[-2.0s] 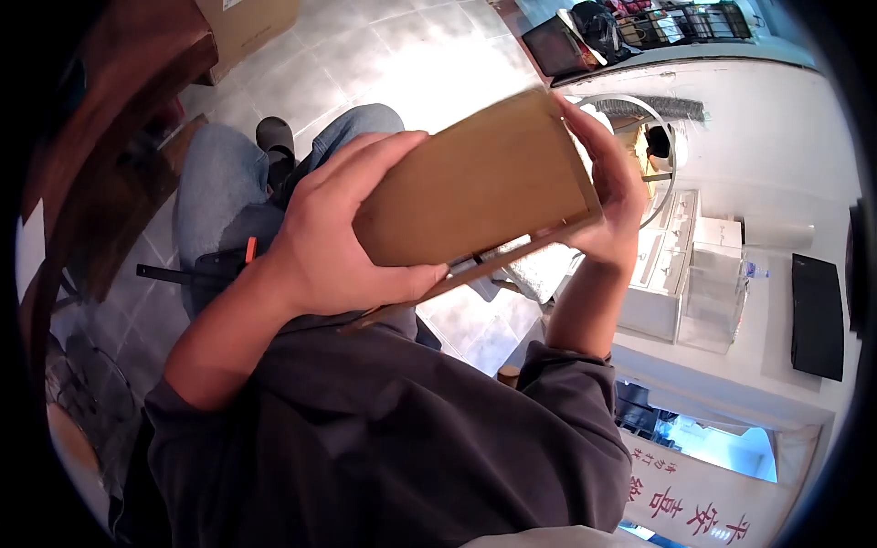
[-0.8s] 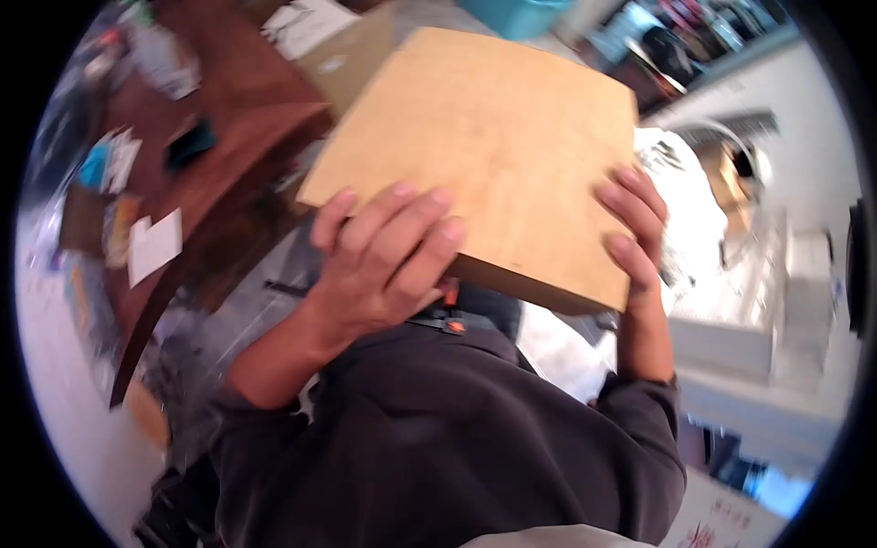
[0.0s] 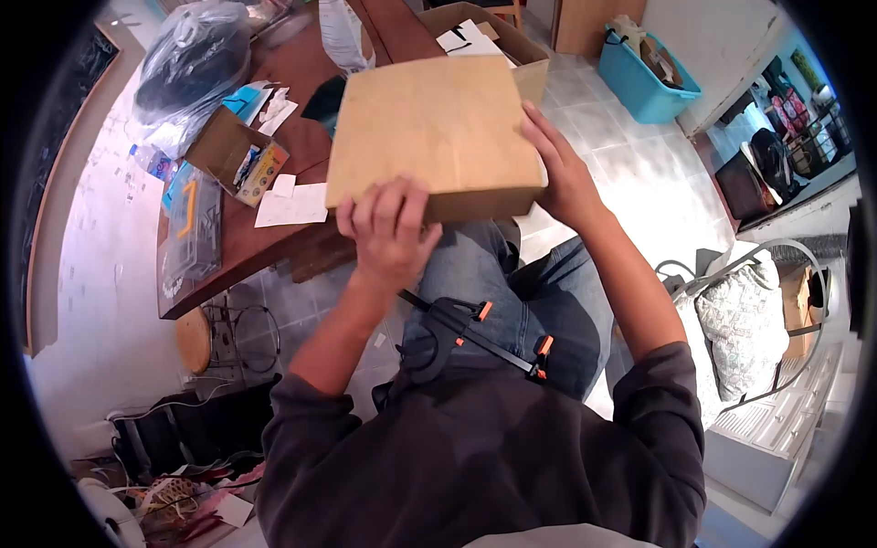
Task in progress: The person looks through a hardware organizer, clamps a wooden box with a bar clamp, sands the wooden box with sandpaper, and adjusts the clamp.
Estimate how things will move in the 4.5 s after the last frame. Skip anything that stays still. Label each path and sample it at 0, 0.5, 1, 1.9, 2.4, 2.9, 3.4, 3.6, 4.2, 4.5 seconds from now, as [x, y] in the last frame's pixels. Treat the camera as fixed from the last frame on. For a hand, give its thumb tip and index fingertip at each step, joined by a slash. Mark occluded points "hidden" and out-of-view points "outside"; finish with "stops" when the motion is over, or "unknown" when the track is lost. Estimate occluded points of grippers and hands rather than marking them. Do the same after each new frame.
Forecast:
wooden box: [436, 137] [443, 104] [446, 96] [403, 108] [397, 116] stops
black and orange bar clamp: [445, 326] [445, 326] [445, 326] [445, 326] [445, 326] [452, 324] [444, 333] [448, 311] [449, 240] [429, 259]
dark green sandpaper sheet: [323, 104] [323, 104] [323, 104] [272, 82] [256, 104] stops
left hand: [429, 221]/[421, 185] [452, 181]/[445, 138] [411, 156]/[364, 113] [255, 97]/[244, 100] [407, 290]/[404, 264] [437, 327]/[433, 300] [418, 331]/[407, 309] [369, 328]/[319, 314] [363, 298]/[392, 257] [419, 338]/[452, 303]
right hand: [523, 176]/[519, 125] [504, 163]/[518, 126] [507, 155]/[519, 128] [469, 155]/[483, 121] [505, 177]/[530, 145] [475, 357]/[489, 297] [463, 357]/[467, 356] [470, 341]/[477, 342] [459, 266]/[458, 284] [455, 269]/[453, 267]

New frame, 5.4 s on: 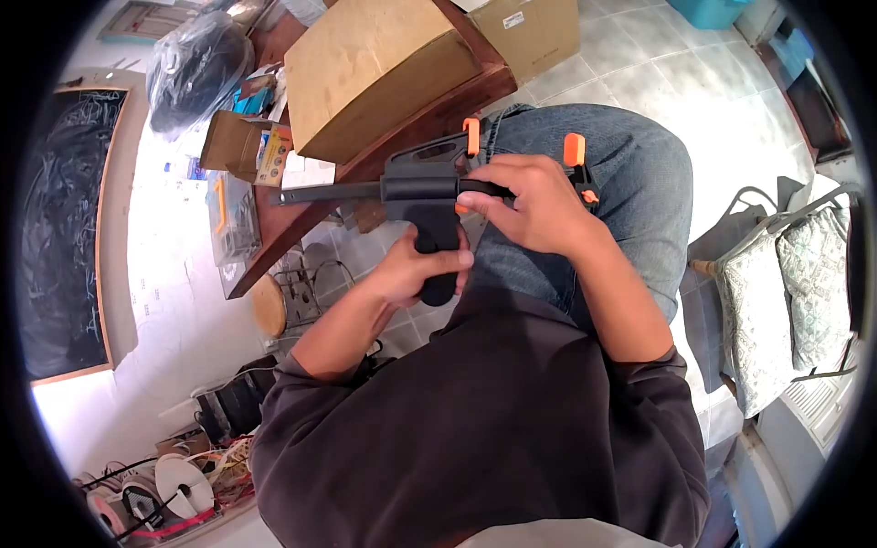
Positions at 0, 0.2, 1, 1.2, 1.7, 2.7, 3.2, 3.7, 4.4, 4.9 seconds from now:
black and orange bar clamp: [422, 192] [425, 189] [463, 230] [430, 214] [350, 206] [315, 152] [359, 119] [349, 103] stops
left hand: [472, 263]/[469, 256] [460, 258]/[466, 242] [499, 268]/[506, 235] [460, 264]/[466, 225] [372, 258]/[391, 228] [335, 190]/[353, 210] [358, 181]/[405, 193] [337, 182]/[397, 198] [329, 188]/[406, 200] [338, 189]/[403, 193]
right hand: [469, 204]/[477, 189] [473, 203]/[476, 182] [455, 265]/[483, 219] [439, 244]/[466, 223] [409, 35]/[438, 21] [423, 186]/[421, 166] [441, 177]/[439, 160] [441, 174]/[437, 156] [437, 179]/[434, 160] [432, 179]/[429, 157]

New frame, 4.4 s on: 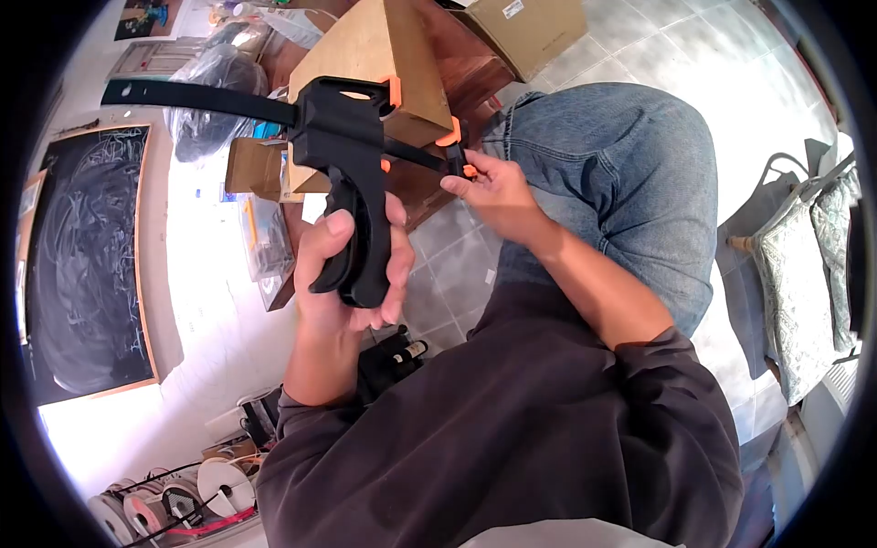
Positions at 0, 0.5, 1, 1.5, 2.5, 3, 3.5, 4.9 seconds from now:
wooden box: [370, 79] [370, 79] [370, 79] [370, 79] [313, 119] [300, 141] [301, 149] [320, 139]
black and orange bar clamp: [338, 132] [338, 128] [340, 138] [351, 137] [351, 115] [354, 110] [338, 123] [363, 100]
left hand: [319, 206]/[396, 206] [330, 205]/[396, 200] [312, 195]/[407, 198] [317, 193]/[417, 183] [314, 175]/[436, 178] [363, 186]/[426, 209] [395, 220]/[398, 226] [408, 169]/[435, 188]
right hand: [444, 180]/[440, 161] [440, 180]/[437, 158] [439, 178]/[438, 160] [444, 171]/[440, 153] [362, 152]/[413, 225] [401, 166]/[430, 213] [385, 187]/[401, 204] [406, 151]/[441, 184]

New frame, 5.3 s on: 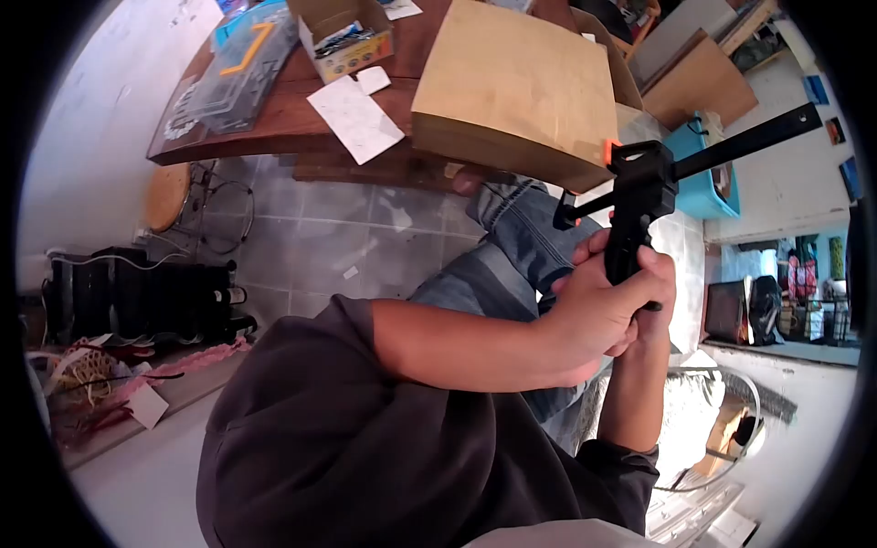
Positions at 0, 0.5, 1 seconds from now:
left hand: [662, 277]/[645, 275] [676, 265]/[657, 283] [633, 268]/[631, 278]
right hand: [650, 246]/[594, 243] [667, 237]/[596, 245] [668, 205]/[596, 234]

